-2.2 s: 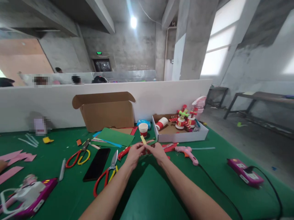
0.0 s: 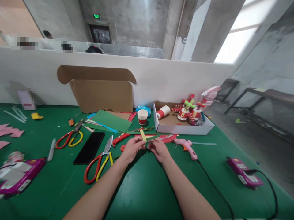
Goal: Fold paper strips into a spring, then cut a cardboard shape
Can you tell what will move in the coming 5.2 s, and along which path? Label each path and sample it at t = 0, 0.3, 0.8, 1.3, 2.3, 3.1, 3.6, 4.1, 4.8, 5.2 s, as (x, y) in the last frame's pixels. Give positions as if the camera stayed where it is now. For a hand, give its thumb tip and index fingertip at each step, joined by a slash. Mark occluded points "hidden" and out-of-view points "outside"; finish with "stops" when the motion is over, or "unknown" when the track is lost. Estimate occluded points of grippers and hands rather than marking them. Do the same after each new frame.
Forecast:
right hand: (149, 138)/(151, 140) (146, 141)/(148, 139) (146, 140)/(148, 141) (146, 140)/(145, 138) (146, 139)/(147, 137) (144, 141)/(145, 140) stops

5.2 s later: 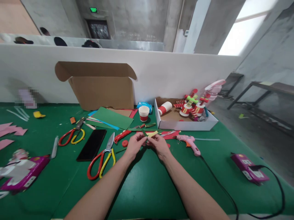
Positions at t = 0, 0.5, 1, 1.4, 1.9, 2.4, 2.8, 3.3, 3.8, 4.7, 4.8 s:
left hand: (149, 137)/(146, 138) (149, 136)/(147, 137) (147, 135)/(144, 138) (142, 131)/(140, 133) (151, 136)/(149, 138) stops

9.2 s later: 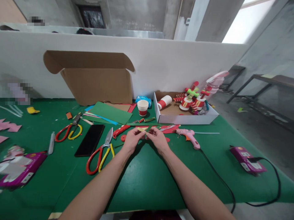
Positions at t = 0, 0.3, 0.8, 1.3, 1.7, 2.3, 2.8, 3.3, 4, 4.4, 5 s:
right hand: (145, 133)/(147, 131) (146, 131)/(147, 132) (146, 132)/(148, 130) (147, 131)/(149, 131) (148, 129)/(148, 129) (146, 132)/(147, 130) (146, 131)/(148, 131) (155, 125)/(156, 127) (147, 131)/(148, 130) stops

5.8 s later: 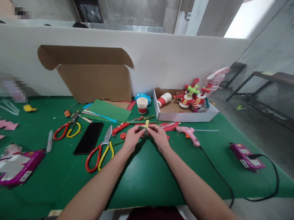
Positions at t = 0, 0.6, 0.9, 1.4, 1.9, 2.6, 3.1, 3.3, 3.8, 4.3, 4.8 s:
left hand: (148, 129)/(146, 129) (146, 127)/(143, 130) (147, 128)/(143, 130) (148, 129)/(146, 129) (143, 125)/(142, 128) (145, 127)/(142, 130) (148, 128)/(145, 128) (147, 128)/(145, 129) (146, 128)/(144, 130) (147, 127)/(145, 130) (149, 129)/(147, 129)

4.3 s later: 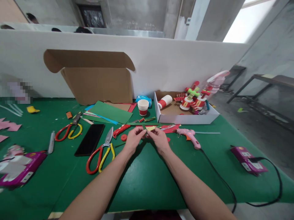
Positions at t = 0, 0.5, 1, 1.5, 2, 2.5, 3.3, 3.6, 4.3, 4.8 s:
right hand: (146, 131)/(147, 130) (149, 129)/(150, 129) (147, 130)/(149, 130) (146, 130)/(149, 129) (146, 131)/(148, 131) (145, 132)/(147, 131) (145, 132)/(146, 131) (145, 133)/(146, 131) (147, 130)/(149, 131) (153, 125)/(153, 129)

